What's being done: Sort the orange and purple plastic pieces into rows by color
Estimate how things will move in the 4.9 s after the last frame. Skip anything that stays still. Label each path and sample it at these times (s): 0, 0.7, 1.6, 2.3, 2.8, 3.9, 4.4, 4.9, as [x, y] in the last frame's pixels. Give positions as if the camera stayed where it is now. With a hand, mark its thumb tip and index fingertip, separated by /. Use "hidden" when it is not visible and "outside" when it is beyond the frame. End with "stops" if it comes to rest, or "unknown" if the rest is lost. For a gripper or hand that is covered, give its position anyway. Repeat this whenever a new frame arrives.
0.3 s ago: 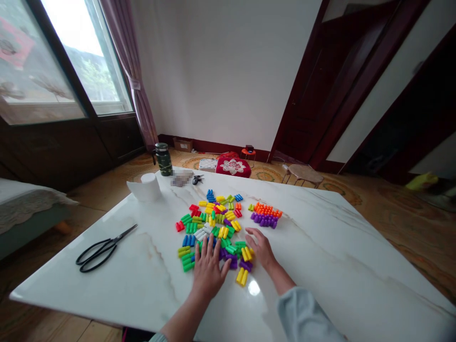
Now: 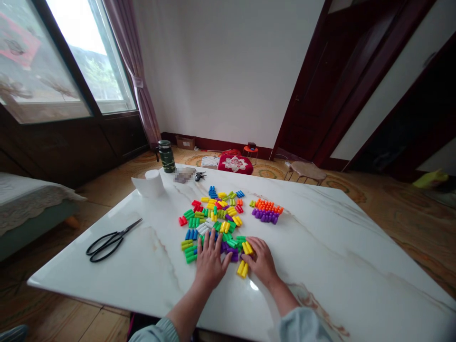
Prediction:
purple plastic block: hidden hidden hidden [228, 249] [264, 230] [259, 227] [259, 220] [257, 218]
right hand: [245, 254]/[245, 240] [242, 257]/[243, 245] [240, 255]/[233, 250] [233, 258]/[228, 247] [264, 230]/[264, 231] [257, 231]/[257, 237] [254, 231]/[252, 224] [254, 231]/[252, 221]

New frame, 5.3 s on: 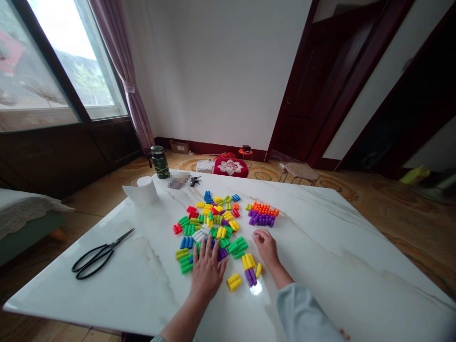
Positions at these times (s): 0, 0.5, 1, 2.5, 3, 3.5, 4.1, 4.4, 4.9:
purple plastic block: [223, 254] [223, 254] [223, 254] [216, 254] [226, 243] [254, 237] [254, 237] [254, 237] [245, 228]
right hand: [254, 234]/[252, 234] [243, 264]/[238, 260] [231, 274]/[226, 264] [220, 263]/[215, 254] [226, 248]/[229, 237] [267, 241]/[264, 236] [267, 249]/[267, 238] stops

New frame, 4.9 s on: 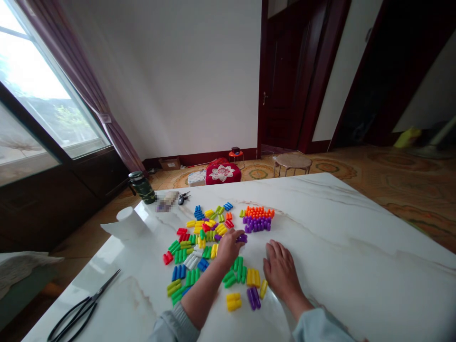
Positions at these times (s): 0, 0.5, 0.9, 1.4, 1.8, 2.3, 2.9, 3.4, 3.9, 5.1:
purple plastic block: [242, 238] [240, 222] [243, 222] [245, 223] [245, 223] [245, 223] [245, 223] [245, 223] [245, 223] hidden
yellow plastic block: [253, 277] [253, 277] [253, 277] [253, 277] [253, 277] [253, 277] [253, 277] [253, 277] [253, 277] [262, 258]
left hand: [242, 244]/[245, 235] [233, 223]/[240, 219] [236, 223]/[242, 221] [235, 224]/[242, 218] [241, 214]/[243, 206] [240, 220]/[243, 216] [218, 250]/[222, 240] [219, 298]/[209, 267] [220, 281]/[210, 259] [215, 278]/[210, 259]
right hand: [268, 258]/[267, 245] [268, 258]/[267, 245] [268, 258]/[267, 245] [268, 259]/[267, 245] [268, 259]/[267, 245] [268, 259]/[267, 245] [268, 257]/[268, 245] [268, 256]/[268, 244] [258, 266]/[261, 257] [267, 260]/[263, 252]

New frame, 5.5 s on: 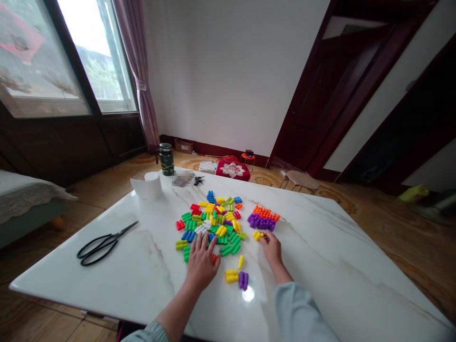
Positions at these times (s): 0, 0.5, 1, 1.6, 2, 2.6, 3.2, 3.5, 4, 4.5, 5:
yellow plastic block: [259, 236] [255, 229] stops
yellow plastic block: [221, 231] [221, 231] [221, 231] [221, 231] [221, 231] [221, 231] [220, 231] [220, 231] [251, 230] [281, 252] [272, 254]
right hand: [262, 238]/[259, 233] [257, 232]/[259, 231] [257, 229]/[258, 228] [240, 227]/[235, 222] [229, 225]/[227, 221] [257, 241]/[254, 242] [222, 233]/[219, 224] [219, 235]/[220, 228] [246, 232]/[251, 229] [277, 250]/[277, 246] [279, 253]/[278, 250]

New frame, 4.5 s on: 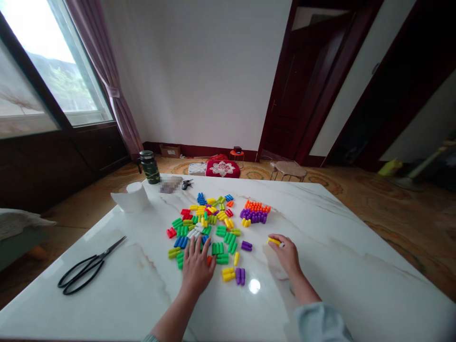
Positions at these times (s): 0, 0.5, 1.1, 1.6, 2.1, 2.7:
yellow plastic block: [275, 242] [268, 245] [257, 226] [257, 225] stops
right hand: [270, 241]/[270, 237] [272, 244]/[272, 241] [264, 228]/[262, 223] [259, 234]/[255, 230] [258, 240]/[252, 232] [257, 245]/[252, 235]

